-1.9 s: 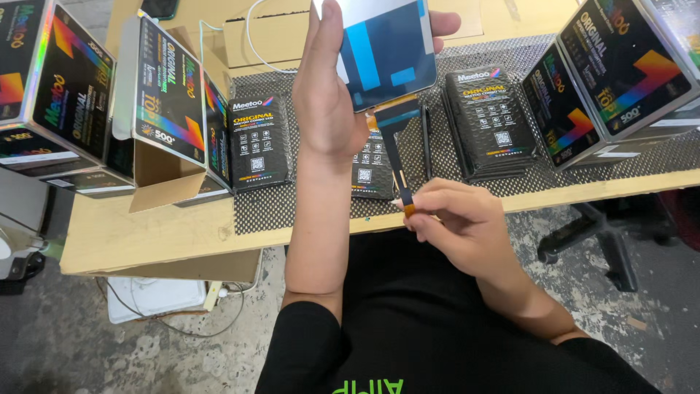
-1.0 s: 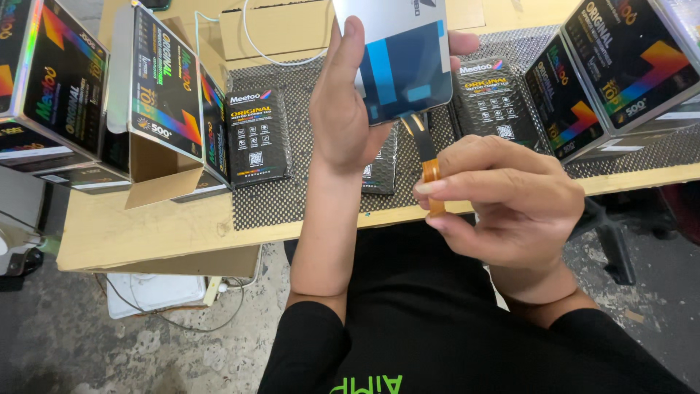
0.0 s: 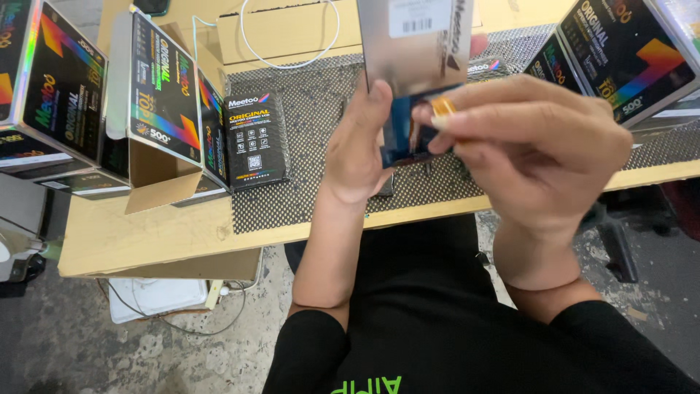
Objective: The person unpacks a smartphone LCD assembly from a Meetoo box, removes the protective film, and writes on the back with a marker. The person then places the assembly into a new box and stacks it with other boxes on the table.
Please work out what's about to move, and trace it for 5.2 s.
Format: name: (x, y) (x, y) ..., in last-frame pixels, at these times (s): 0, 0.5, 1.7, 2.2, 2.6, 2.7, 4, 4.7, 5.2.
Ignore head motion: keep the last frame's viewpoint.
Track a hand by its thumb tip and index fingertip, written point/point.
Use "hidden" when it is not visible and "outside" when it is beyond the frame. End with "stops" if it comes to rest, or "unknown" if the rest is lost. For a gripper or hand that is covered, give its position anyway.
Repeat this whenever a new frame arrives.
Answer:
smartphone LCD assembly: (416, 63) (419, 73) (408, 58) (424, 81) (454, 113) (454, 118) (438, 171) (436, 181) (421, 193)
left hand: (382, 92)/(427, 61) (428, 151)/(426, 89) (410, 99)/(433, 96) (426, 152)/(447, 149) (447, 201)/(463, 211) (445, 205)/(465, 217) (403, 130)/(416, 123) (403, 134)/(419, 136) (396, 123)/(413, 119)
right hand: (457, 143)/(447, 129) (449, 83)/(450, 40) (426, 133)/(430, 49) (493, 152)/(454, 151) (491, 103)/outside (484, 109)/outside (468, 256)/(460, 202) (456, 281)/(517, 223) (436, 307)/(496, 286)

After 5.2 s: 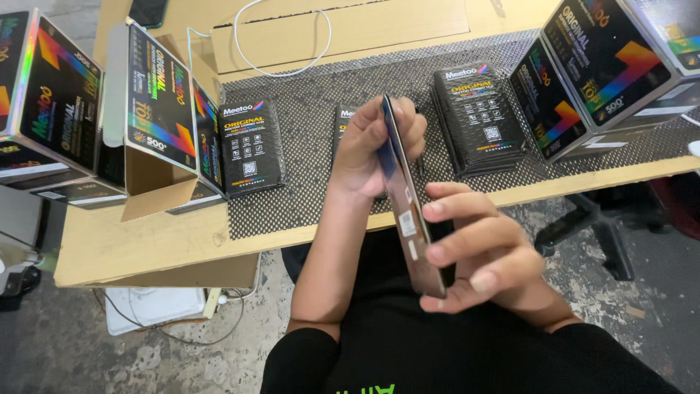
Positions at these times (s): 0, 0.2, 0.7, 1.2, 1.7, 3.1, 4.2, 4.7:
smartphone LCD assembly: (409, 199) (392, 175) (394, 165) (404, 196) (400, 170) (400, 110) (431, 154) (391, 131)
left hand: (384, 132)/(400, 128) (372, 104)/(381, 85) (390, 132)/(405, 115) (410, 205)/(414, 177) (398, 149)/(412, 132) (319, 103)/(318, 78) (371, 196)/(367, 190) (355, 188)/(357, 181)
right hand: (428, 310)/(483, 287) (444, 307)/(438, 244) (443, 238)/(453, 158) (478, 259)/(468, 172) (480, 276)/(474, 197) (431, 162)/(511, 71) (493, 157)/(480, 76) (473, 119)/(470, 103)

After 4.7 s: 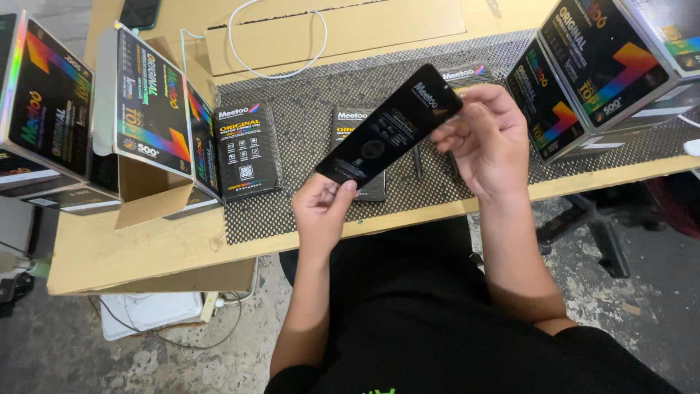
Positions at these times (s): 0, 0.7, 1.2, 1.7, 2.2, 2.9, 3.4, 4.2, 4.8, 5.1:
smartphone LCD assembly: (388, 129) (386, 127) (374, 116) (383, 146) (373, 149) (352, 130) (350, 139) (356, 144) stops
clear printed protective film: (388, 129) (382, 129) (363, 201) (397, 205) (381, 208) (362, 180) (358, 189) (363, 191) (360, 190) (362, 174)
left hand: (352, 188)/(354, 181) (355, 190)/(355, 180) (341, 188)/(339, 182) (330, 209)/(325, 196) (306, 192)/(309, 183) (309, 177)/(296, 158) (305, 183)/(292, 163) (307, 183)/(294, 161) (304, 185)/(290, 164) (311, 188)/(296, 165)
right hand: (471, 117)/(467, 101) (423, 112)/(420, 117) (400, 258)/(399, 257) (476, 189)/(471, 189) (460, 206)/(457, 205) (430, 168)/(428, 170) (428, 182)/(424, 183) (435, 188)/(431, 188) (429, 182)/(426, 184) (436, 169)/(432, 172)

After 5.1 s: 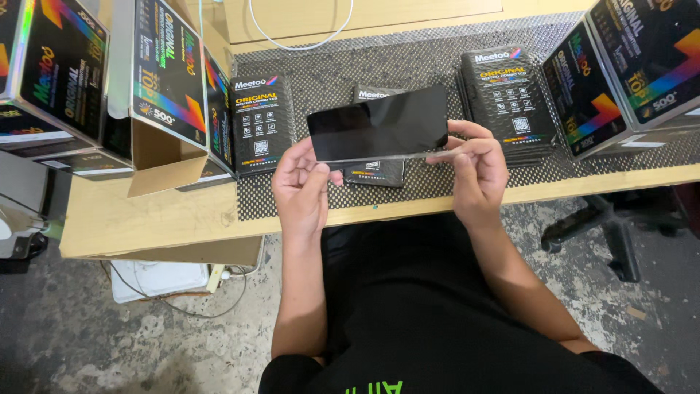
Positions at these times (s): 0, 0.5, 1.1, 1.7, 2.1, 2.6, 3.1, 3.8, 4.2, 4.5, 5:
smartphone LCD assembly: (378, 127) (385, 130) (383, 137) (387, 146) (388, 148) (394, 152) (394, 168) (396, 173) stops
clear printed protective film: (383, 159) (389, 138) (383, 138) (387, 146) (388, 148) (394, 152) (394, 164) (396, 166) (396, 161) stops
left hand: (329, 170)/(314, 145) (333, 173)/(319, 146) (329, 172)/(317, 146) (325, 176)/(319, 149) (325, 176)/(321, 149) (331, 178)/(327, 152) (339, 173)/(340, 154) (333, 172)/(338, 163) (332, 175)/(336, 170) (331, 176)/(333, 180) (325, 173)/(326, 176)
right hand: (463, 159)/(458, 161) (467, 155)/(464, 157) (470, 159)/(470, 159) (462, 167)/(467, 170) (461, 175)/(462, 173) (468, 168)/(463, 169) (473, 167)/(471, 172) (476, 161)/(476, 167) (473, 160)/(474, 165) (470, 158)/(472, 163) (469, 155)/(471, 160)

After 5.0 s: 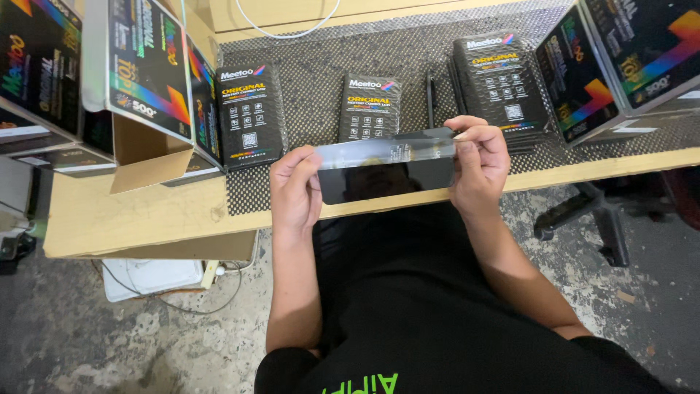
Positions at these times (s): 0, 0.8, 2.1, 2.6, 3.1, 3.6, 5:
smartphone LCD assembly: (385, 167) (396, 171) (372, 141) (358, 126) (360, 98) (370, 94) (393, 120)
clear printed protective film: (385, 151) (398, 139) (373, 135) (358, 123) (360, 98) (370, 94) (393, 120)
left hand: (316, 166)/(317, 168) (327, 165)/(326, 189) (317, 155)/(320, 147) (298, 156)/(304, 148) (297, 151)/(296, 146) (378, 164)/(356, 133) (374, 157)/(371, 133)
right hand: (461, 145)/(463, 150) (477, 97)/(473, 99) (370, 226)/(354, 146) (399, 190)/(385, 125) (408, 163)/(398, 119) (391, 169)/(389, 138) (408, 153)/(402, 137)

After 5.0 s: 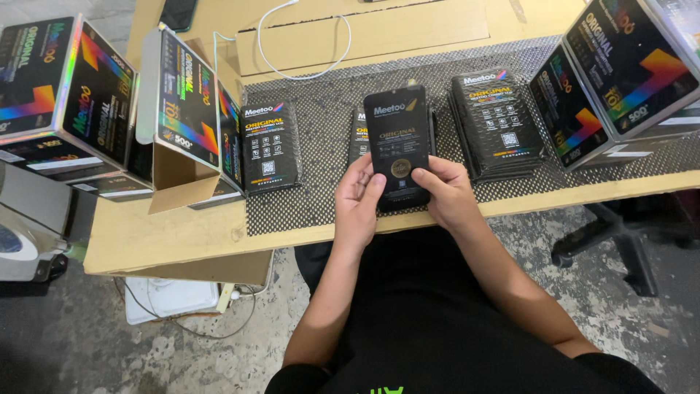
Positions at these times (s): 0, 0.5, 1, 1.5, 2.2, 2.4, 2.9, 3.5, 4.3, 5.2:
smartphone LCD assembly: (398, 148) (380, 161) (399, 151) (404, 154) (408, 156) (403, 155) (414, 164) (415, 165) (371, 145) (383, 123)
clear printed protective film: (398, 148) (380, 161) (399, 151) (404, 154) (408, 156) (403, 155) (414, 164) (415, 165) (371, 145) (383, 123)
left hand: (381, 181)/(378, 160) (360, 172)/(368, 158) (401, 192)/(389, 152) (403, 195)/(398, 163) (405, 196)/(401, 160) (404, 194)/(396, 157) (407, 201)/(403, 162) (407, 205)/(406, 172) (383, 187)/(359, 152) (391, 189)/(381, 152)
right hand: (414, 177)/(407, 163) (399, 190)/(390, 180) (416, 172)/(411, 168) (439, 170)/(416, 165) (435, 169)/(412, 158) (451, 161)/(414, 146) (433, 157)/(433, 127) (446, 129)/(424, 121) (406, 186)/(406, 143) (403, 187)/(399, 173)

